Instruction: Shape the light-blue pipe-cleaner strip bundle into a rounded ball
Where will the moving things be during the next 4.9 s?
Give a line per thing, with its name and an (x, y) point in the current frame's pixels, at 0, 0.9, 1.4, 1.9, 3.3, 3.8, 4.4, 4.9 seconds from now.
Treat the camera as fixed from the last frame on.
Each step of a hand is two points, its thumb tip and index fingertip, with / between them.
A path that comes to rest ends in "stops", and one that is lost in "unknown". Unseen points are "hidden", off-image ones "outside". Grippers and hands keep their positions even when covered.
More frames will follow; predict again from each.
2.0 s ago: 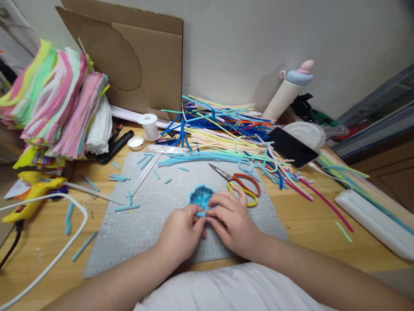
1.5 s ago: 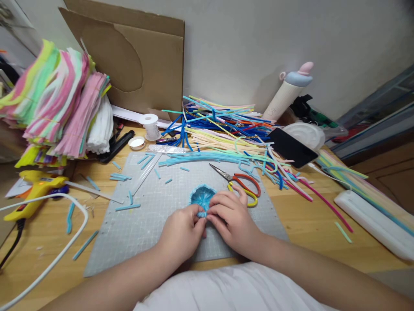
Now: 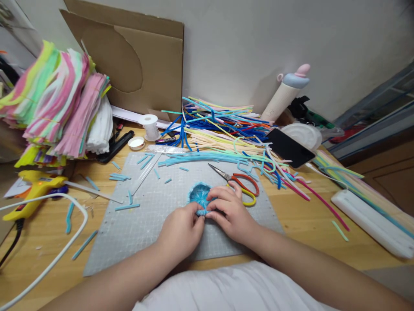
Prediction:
left hand: (201, 217)/(204, 221) (200, 217)/(203, 222) (201, 217)/(204, 221) (202, 217)/(204, 213) (206, 221)/(205, 221) (205, 215)/(206, 207) (205, 215)/(206, 209) (203, 214)/(207, 211)
right hand: (206, 212)/(209, 214) (209, 213)/(209, 214) (208, 213)/(209, 215) (208, 212)/(208, 210) (208, 220)/(209, 219) (208, 216)/(206, 206) (208, 216)/(206, 208) (208, 214)/(208, 211)

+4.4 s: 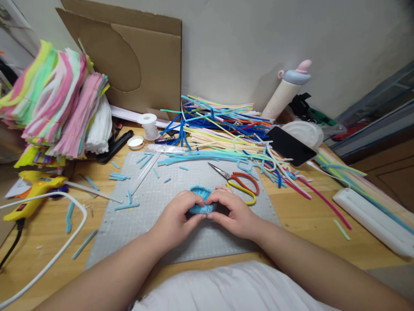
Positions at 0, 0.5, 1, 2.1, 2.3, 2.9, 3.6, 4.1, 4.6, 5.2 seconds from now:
left hand: (204, 215)/(205, 208) (203, 213)/(206, 210) (202, 213)/(207, 211) (203, 213)/(207, 211) (202, 213)/(206, 211) (203, 214)/(207, 212) (203, 214)/(204, 211) (201, 215)/(204, 212) (201, 215)/(205, 214) (205, 215)/(205, 220)
right hand: (207, 216)/(205, 207) (208, 214)/(207, 210) (208, 214)/(206, 212) (208, 214)/(205, 210) (207, 215)/(205, 212) (207, 213)/(209, 214) (208, 212)/(208, 214) (206, 214)/(207, 216) (211, 213)/(206, 214) (214, 204)/(210, 185)

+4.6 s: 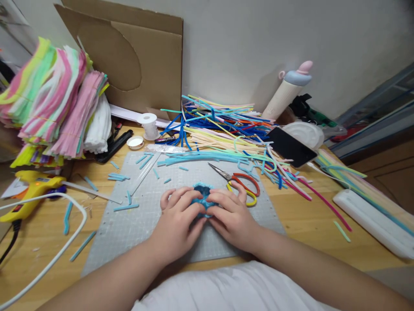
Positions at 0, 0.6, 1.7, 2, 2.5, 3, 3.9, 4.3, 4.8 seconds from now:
light-blue pipe-cleaner ball: (203, 197) (207, 201) (208, 178) (208, 183) (203, 183) (208, 191) (209, 186) stops
left hand: (202, 216)/(205, 215) (206, 216)/(206, 221) (199, 180)/(207, 175) (196, 179)/(207, 178) (193, 175)/(200, 172) (204, 191)/(210, 185) (207, 192)/(214, 187) (210, 198)/(215, 193) (211, 196)/(218, 192)
right hand: (211, 214)/(207, 215) (214, 205)/(211, 186) (221, 174)/(210, 170) (221, 177)/(209, 173) (220, 176)/(210, 173) (216, 181)/(210, 173) (216, 179)/(212, 169) stops

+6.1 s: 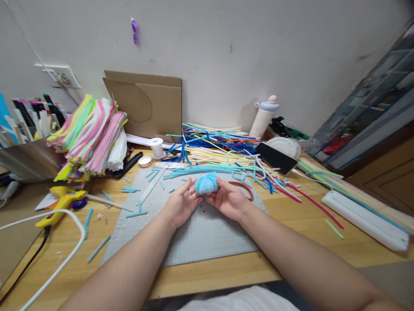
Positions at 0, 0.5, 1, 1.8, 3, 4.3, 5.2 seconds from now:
light-blue pipe-cleaner ball: (206, 184) (192, 182) (199, 195) (202, 197) (201, 204) (203, 198) (213, 190)
left hand: (194, 178)/(203, 179) (186, 174)/(201, 176) (190, 179)/(203, 191) (204, 197)/(200, 186) (198, 191)/(199, 191) (202, 197)/(205, 196) (203, 195)/(193, 171)
right hand: (215, 178)/(211, 182) (219, 175)/(212, 184) (206, 190)/(202, 183) (212, 189)/(216, 200) (205, 188)/(200, 194) (206, 198)/(204, 192) (214, 188)/(217, 177)

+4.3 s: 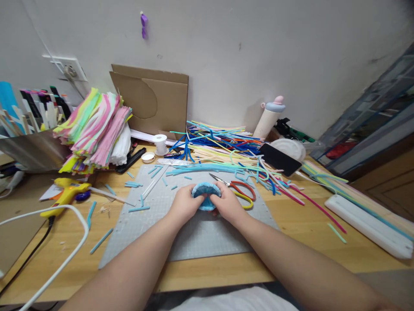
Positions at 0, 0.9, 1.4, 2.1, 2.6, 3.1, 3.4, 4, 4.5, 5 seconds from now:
light-blue pipe-cleaner ball: (206, 196) (216, 188) (202, 180) (202, 179) (206, 177) (206, 180) (205, 182) (208, 194) (207, 189) (209, 185)
left hand: (205, 195)/(208, 194) (206, 193)/(197, 169) (195, 178)/(194, 168) (197, 180)/(198, 173) (203, 184)/(201, 175) (206, 187)/(205, 176) (207, 190)/(207, 177) (205, 187)/(209, 190) (204, 187)/(208, 186) (203, 186)/(208, 184)
right hand: (209, 196)/(207, 190) (218, 186)/(222, 176) (216, 177)/(210, 174) (239, 183)/(249, 167) unknown

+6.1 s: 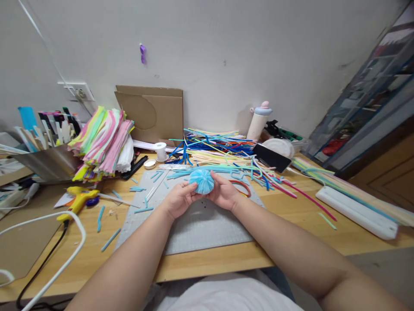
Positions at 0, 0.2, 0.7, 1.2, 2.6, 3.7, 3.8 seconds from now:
left hand: (199, 184)/(204, 182) (200, 185)/(203, 183) (199, 184)/(202, 180) (200, 187)/(202, 188) (191, 178)/(198, 176) (191, 176)/(198, 179) (190, 175)/(197, 177)
right hand: (209, 171)/(201, 174) (209, 172)/(201, 175) (210, 174)/(202, 175) (208, 181)/(200, 180) (208, 179)/(202, 179) (200, 194)/(197, 191) (199, 192)/(197, 186)

